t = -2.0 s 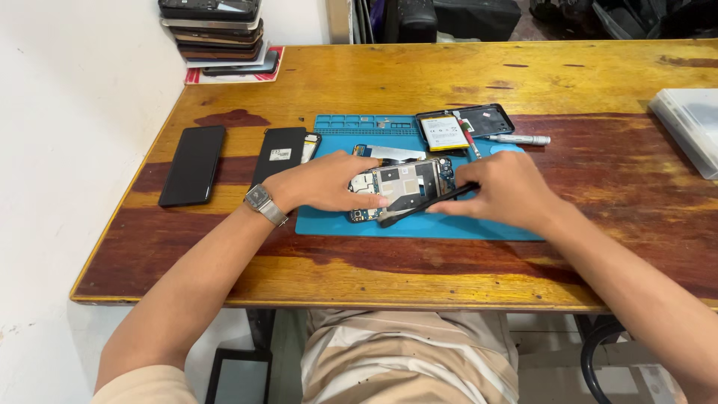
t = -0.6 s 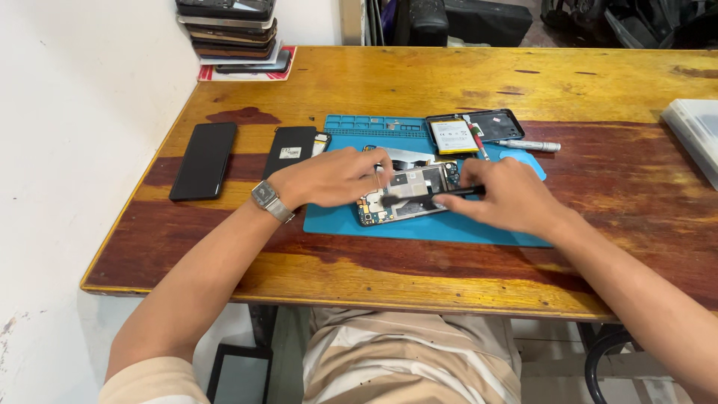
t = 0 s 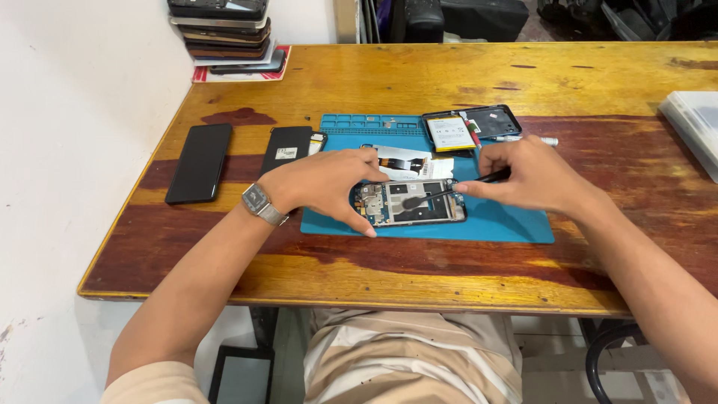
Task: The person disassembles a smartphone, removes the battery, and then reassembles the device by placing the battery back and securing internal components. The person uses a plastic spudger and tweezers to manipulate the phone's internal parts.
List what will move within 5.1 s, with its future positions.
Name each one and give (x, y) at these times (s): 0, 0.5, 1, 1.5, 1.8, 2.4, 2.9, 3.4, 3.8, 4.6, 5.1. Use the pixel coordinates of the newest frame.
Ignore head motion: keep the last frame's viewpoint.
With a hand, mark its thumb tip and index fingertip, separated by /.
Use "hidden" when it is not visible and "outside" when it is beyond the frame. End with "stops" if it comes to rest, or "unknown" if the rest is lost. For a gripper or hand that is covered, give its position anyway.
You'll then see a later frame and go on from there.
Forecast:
black cleaning brush: (451, 191) (451, 207) (445, 210) (462, 180) (462, 176) (479, 161) (490, 183) (486, 189) (491, 199) (488, 201) (484, 193)
phone frame with circuit board: (409, 203) (408, 205) (407, 205) (405, 214) stops
left hand: (367, 238)/(381, 180) (364, 235)/(378, 183) (362, 237)/(378, 184) (374, 193)/(374, 158) (377, 182)/(377, 141) (374, 224)/(378, 178) (385, 240)/(395, 193) stops
right hand: (463, 192)/(495, 184) (460, 214)/(488, 198) (452, 215)/(478, 199) (473, 181)/(504, 180) (476, 175)/(504, 179) (490, 162)/(521, 170) (519, 163)/(551, 168) (506, 167)/(533, 175) (509, 180)/(538, 184) (510, 178)/(542, 181) (497, 174)/(518, 179)

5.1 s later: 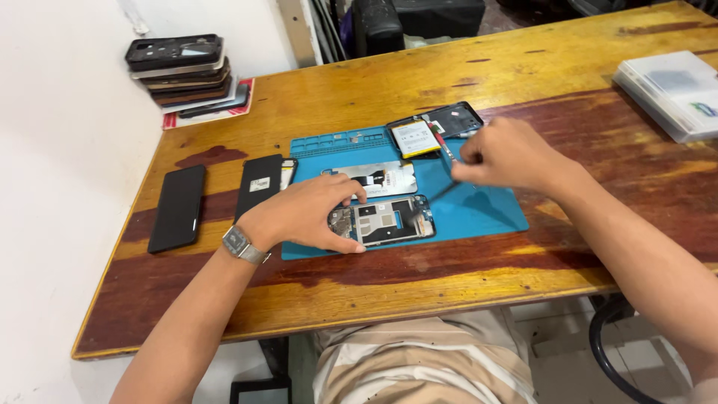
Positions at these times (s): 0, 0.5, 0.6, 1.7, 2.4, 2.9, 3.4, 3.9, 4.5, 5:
black cleaning brush: (451, 187) (414, 196) (412, 195) (428, 193) (437, 189) (417, 207) (401, 217) (395, 214) (392, 207) (395, 203)
left hand: (357, 251)/(358, 203) (356, 252)/(357, 204) (354, 253)/(356, 204) (354, 253)/(354, 204) (353, 253)/(354, 205) (348, 209)/(340, 190) (328, 197)/(320, 178) (332, 222)/(319, 183) stops
right hand: (460, 167)/(481, 168) (417, 182)/(445, 185) (417, 185)/(446, 184) (433, 170)/(452, 174) (446, 171)/(462, 172) (424, 188)/(442, 189) (410, 196)/(434, 205) (403, 212)/(422, 205) (397, 210)/(409, 200) (399, 209)/(413, 199)

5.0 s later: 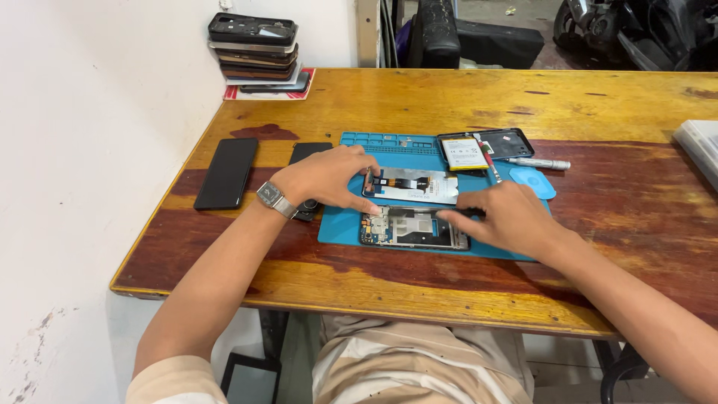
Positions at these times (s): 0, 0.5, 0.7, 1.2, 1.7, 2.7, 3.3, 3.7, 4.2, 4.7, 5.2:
black cleaning brush: (441, 212) (442, 208) (437, 225) (439, 213) (441, 218) (434, 211) (434, 219) (436, 215) (426, 222) (417, 234) (424, 214)
left hand: (374, 217)/(372, 179) (374, 217)/(372, 178) (373, 217)/(371, 178) (373, 219)/(373, 177) (372, 218)/(371, 178) (369, 228)/(369, 180) (366, 230)/(371, 179) (366, 230)/(371, 178) (366, 229)/(371, 178) (377, 209)/(375, 174) (377, 209)/(376, 174)
right hand: (445, 218)/(459, 213) (448, 216)/(462, 211) (443, 232)/(458, 227) (445, 219)/(462, 211) (448, 227)/(466, 221) (441, 219)/(451, 211) (439, 228)/(452, 221) (443, 223)/(461, 215) (433, 230)/(446, 221) (425, 238)/(441, 232) (435, 223)/(443, 219)

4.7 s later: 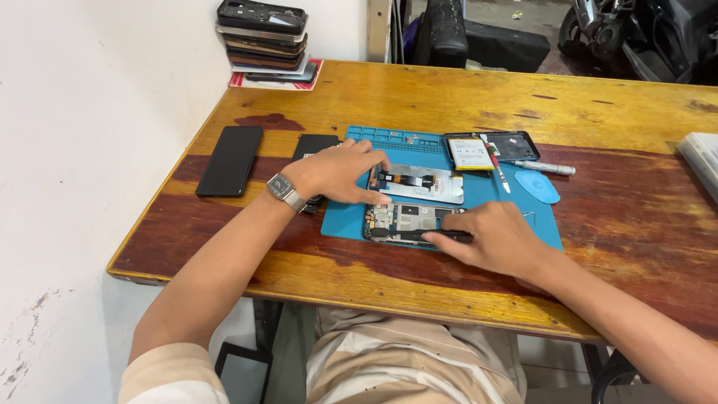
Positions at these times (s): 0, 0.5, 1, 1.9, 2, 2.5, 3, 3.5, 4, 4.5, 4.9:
black cleaning brush: (423, 233) (431, 214) (421, 222) (427, 215) (439, 204) (476, 191) (488, 192) (494, 187) (502, 191) (512, 193) (497, 194)
white and yellow phone battery: (471, 154) (471, 154) (471, 154) (471, 154) (471, 154) (471, 154) (471, 154) (478, 154) (489, 162) (492, 161) (495, 160)
left hand: (382, 207)/(381, 171) (383, 206)/(382, 171) (384, 191)/(383, 172) (381, 187)/(385, 171) (382, 191)/(384, 170) (388, 197)/(390, 169) (392, 199)/(398, 171) (394, 201)/(397, 177) (412, 244)/(417, 195) (398, 206)/(403, 165) (403, 204)/(399, 171)
right hand: (431, 238)/(447, 232) (441, 223)/(449, 219) (443, 237)/(416, 223) (444, 230)/(424, 214) (456, 218)/(438, 198) (491, 192)/(501, 188) (484, 177)/(480, 152) (496, 173)/(488, 161) (512, 174)/(506, 162) (509, 180)/(510, 166) (489, 190)/(490, 167)

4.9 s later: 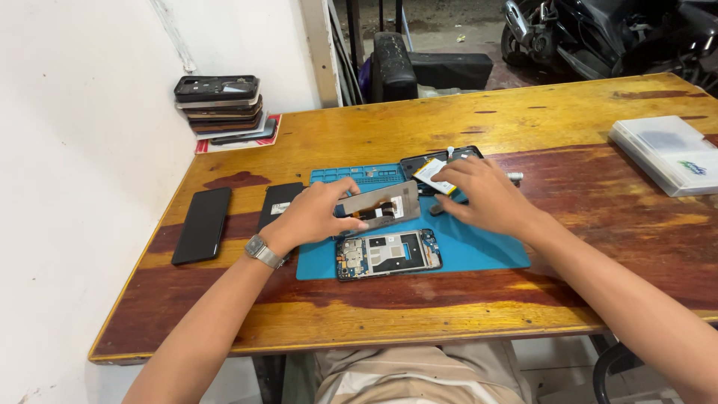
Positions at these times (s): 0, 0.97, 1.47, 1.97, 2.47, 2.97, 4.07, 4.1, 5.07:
phone frame with circuit board: (388, 254) (388, 254) (389, 251) (388, 245) (389, 236) (384, 227) (378, 226) (378, 226) (386, 167)
phone display panel with flex cable: (379, 206) (435, 228) (484, 163) (485, 161) (482, 164) (450, 173) (450, 206) (450, 205) (452, 183)
left hand: (364, 230)/(356, 200) (410, 233)/(398, 236) (388, 284)/(379, 233) (390, 267)/(391, 218) (389, 243)/(387, 223) (383, 225)/(387, 205) (367, 209)/(377, 200) (366, 210)/(376, 200) (376, 179)/(380, 182)
right hand: (440, 202)/(438, 181) (420, 275)/(402, 211) (455, 190)/(466, 140) (456, 182)/(468, 139) (457, 182)/(464, 144) (448, 197)/(444, 153) (453, 221)/(425, 213) (453, 220)/(427, 213) (444, 196)/(424, 164)

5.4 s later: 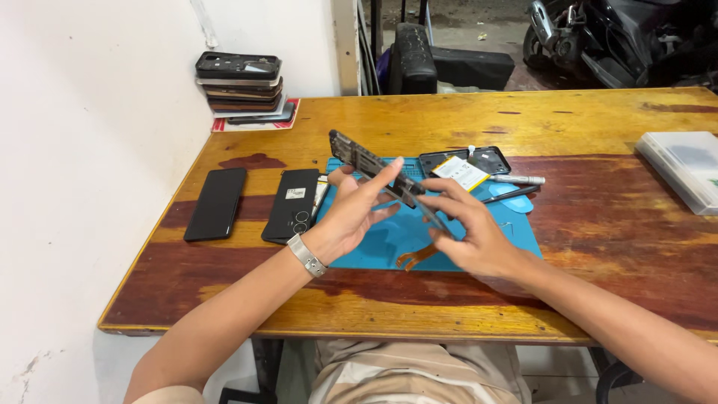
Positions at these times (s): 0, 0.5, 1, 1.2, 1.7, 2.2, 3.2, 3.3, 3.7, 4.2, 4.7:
phone frame with circuit board: (374, 167) (370, 157) (404, 182) (399, 176) (399, 171) (406, 176) (409, 182) (410, 182) (414, 188) stops
phone display panel with flex cable: (432, 213) (412, 233) (484, 186) (466, 191) (448, 204) (444, 209) (440, 223) (441, 223) (439, 227) stops
left hand: (400, 164)/(387, 164) (399, 164)/(356, 140) (406, 204)/(400, 169) (398, 190)/(411, 173) (400, 185)/(410, 169) (409, 197)/(412, 165) (415, 207)/(412, 166) (415, 205)/(412, 166) (421, 218)/(420, 172) stops
right hand: (434, 232)/(413, 201) (421, 250)/(399, 217) (508, 155)/(461, 166) (489, 167)/(451, 173) (468, 185)/(436, 181) (462, 187)/(431, 185) (450, 196)/(427, 201) (451, 195)/(428, 200) (446, 199)/(425, 206) (448, 199)/(425, 206) (442, 203)/(426, 213)

